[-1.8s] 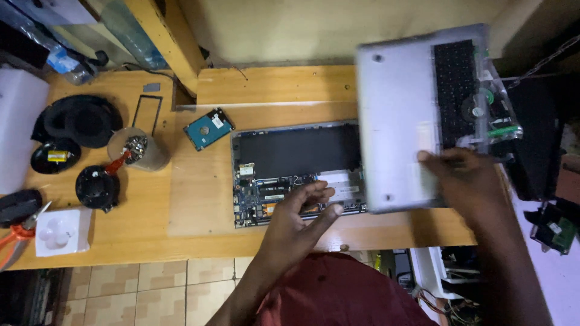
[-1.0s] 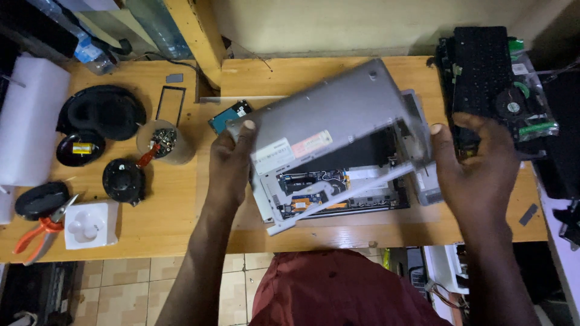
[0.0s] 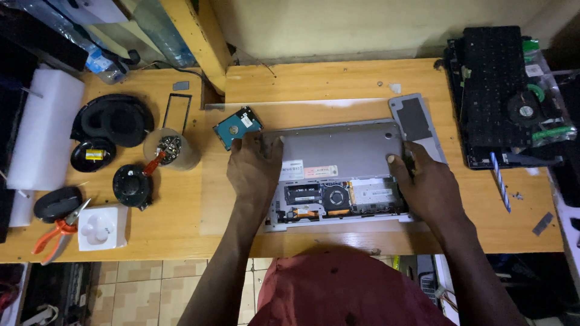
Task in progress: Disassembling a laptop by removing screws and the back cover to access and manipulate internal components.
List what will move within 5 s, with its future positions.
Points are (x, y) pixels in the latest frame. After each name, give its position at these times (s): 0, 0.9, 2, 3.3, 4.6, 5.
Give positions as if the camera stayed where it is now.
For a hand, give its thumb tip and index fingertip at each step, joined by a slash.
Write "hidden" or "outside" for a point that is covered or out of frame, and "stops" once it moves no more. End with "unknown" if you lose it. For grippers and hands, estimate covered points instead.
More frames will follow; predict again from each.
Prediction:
left hand: (279, 143)/(260, 139) (277, 139)/(260, 138) (302, 151)/(303, 129) (285, 147)/(250, 129) (279, 131)/(270, 136) (277, 139)/(270, 122)
right hand: (393, 158)/(404, 148) (388, 149)/(398, 146) (389, 154)/(392, 130) (384, 160)/(388, 129) (390, 160)/(393, 128) (393, 126)/(397, 125)

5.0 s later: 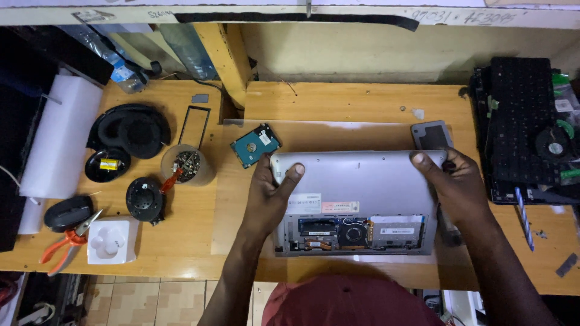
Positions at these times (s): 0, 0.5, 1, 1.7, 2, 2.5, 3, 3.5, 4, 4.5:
silver laptop back cover: (356, 201) (359, 205) (375, 206) (380, 188) (378, 199) (378, 197) (363, 217) (352, 222) (351, 231) (352, 229)
laptop body with exposed internals: (356, 205) (358, 208) (372, 207) (380, 188) (378, 196) (377, 195) (363, 211) (350, 216) (350, 224) (350, 224)
small yellow and black screwdriver: hidden (460, 172) (476, 147) (484, 150) (480, 153) (468, 159) (410, 173) (411, 185) (387, 190) hidden
left hand: (300, 167)/(292, 147) (369, 155)/(349, 155) (415, 176)/(373, 163) (342, 168)/(324, 163) (370, 157)/(342, 143) (362, 146)/(319, 152) (345, 164)/(311, 175) (284, 173)/(277, 199) (321, 191)/(299, 185) (336, 192)/(315, 184)
right hand: (417, 157)/(420, 155) (422, 154)/(430, 168) (437, 133)/(442, 158) (455, 120)/(451, 143) (436, 130)/(439, 155) (434, 136)/(415, 153) (375, 149)/(392, 173) (382, 173)/(403, 185) (354, 195)/(381, 185) (470, 141)/(460, 172)

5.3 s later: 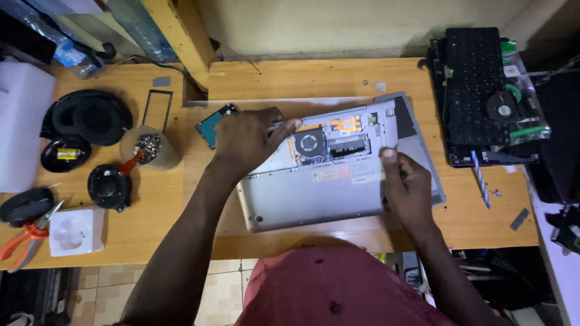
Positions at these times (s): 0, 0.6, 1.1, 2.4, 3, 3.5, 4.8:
silver laptop back cover: (319, 168) (315, 171) (306, 173) (317, 171) (319, 175) (316, 175) (310, 173)
laptop body with exposed internals: (319, 164) (315, 168) (307, 170) (315, 170) stops
small yellow and black screwdriver: hidden (392, 170) (415, 173) hidden hidden hidden hidden
left hand: (295, 124)/(277, 126) (304, 123)/(290, 123) (299, 127)/(282, 124) (313, 188)/(285, 155) (271, 204)/(246, 209) (258, 221)/(243, 210) (292, 226)/(282, 192)
right hand: (388, 151)/(381, 179) (374, 159)/(385, 173) (360, 166)/(383, 173) (368, 191)/(394, 186) (383, 215)/(390, 213) (378, 218)/(386, 224) (301, 209)/(306, 185)

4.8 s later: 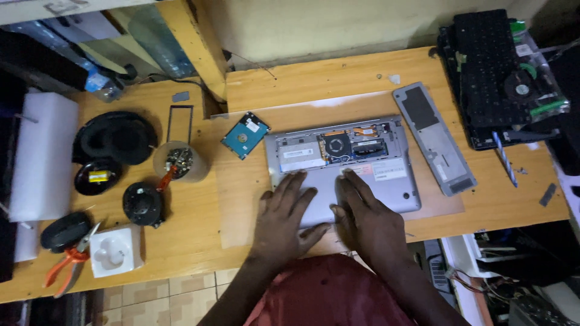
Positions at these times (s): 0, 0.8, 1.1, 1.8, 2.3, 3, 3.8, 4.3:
small yellow and black screwdriver: hidden (353, 164) (369, 166) (403, 172) (390, 165) hidden hidden hidden
left hand: (329, 224)/(317, 191) (333, 202)/(313, 170) (340, 217)/(315, 165) (340, 221)/(314, 164) (340, 220)/(317, 163) (278, 158)/(266, 164) (276, 154)/(259, 160) (276, 156)/(256, 153)
right hand: (338, 206)/(339, 182) (342, 164)/(338, 160) (342, 162)/(340, 156) (388, 172)/(385, 159) (367, 161)/(373, 158) (401, 142)/(413, 147) (396, 137)/(410, 143) (306, 229)/(296, 175)

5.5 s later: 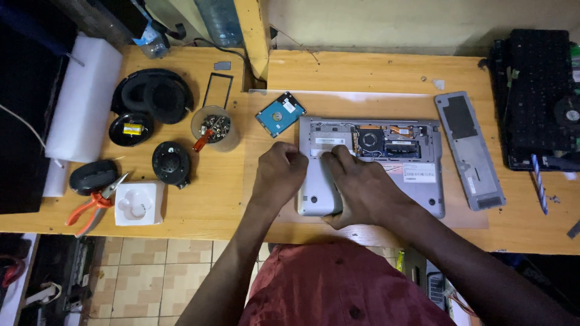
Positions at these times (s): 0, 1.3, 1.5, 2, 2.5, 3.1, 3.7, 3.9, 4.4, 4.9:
silver laptop back cover: (370, 168) (370, 168) (370, 168) (373, 166) (382, 162) (443, 113) (452, 117) stops
small yellow and black screwdriver: hidden hidden hidden hidden hidden (509, 189) (455, 180) (436, 177) (389, 163) (383, 159)
left hand: (301, 156)/(296, 152) (316, 196)/(316, 200) (313, 197)/(312, 194) (313, 195)/(311, 189) (312, 196)/(312, 192) (350, 146)/(351, 131) (362, 168)/(364, 151) (366, 167)/(370, 154) (365, 155)/(365, 154) (360, 161)/(363, 154)
right hand: (333, 222)/(327, 161) (372, 221)/(394, 169) (407, 222)/(437, 189) (443, 224)/(458, 188) (468, 174)/(458, 187) (487, 167)/(485, 175) (480, 167)/(507, 181) (419, 163)/(421, 160) (377, 157)/(375, 151) (374, 154)/(374, 153)

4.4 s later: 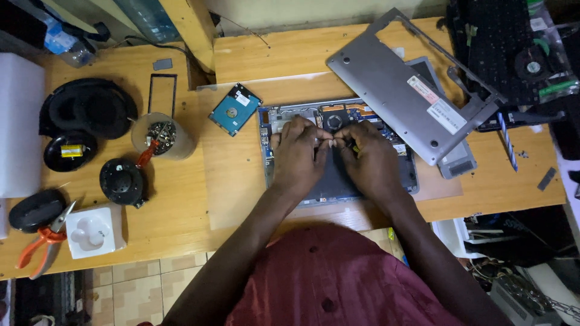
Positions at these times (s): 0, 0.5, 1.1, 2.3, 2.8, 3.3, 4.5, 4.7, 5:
small yellow and black screwdriver: (353, 148) (347, 144) (357, 155) (358, 155) (354, 154) (346, 156) (355, 163) (355, 167) (356, 172)
left hand: (328, 143)/(327, 141) (324, 150)/(326, 142) (326, 154)/(323, 141) (325, 160)/(326, 149) (324, 160)/(322, 145) (325, 160)/(319, 146) (326, 159)/(325, 148) (327, 157)/(326, 149) (332, 140)/(329, 145)
right hand: (340, 143)/(337, 138) (337, 140)/(337, 138) (347, 152)/(338, 146) (351, 155)/(339, 146) (345, 151)/(337, 147) (339, 153)/(330, 148) (346, 163)/(336, 150) (340, 192)/(340, 169) (343, 171)/(337, 152)

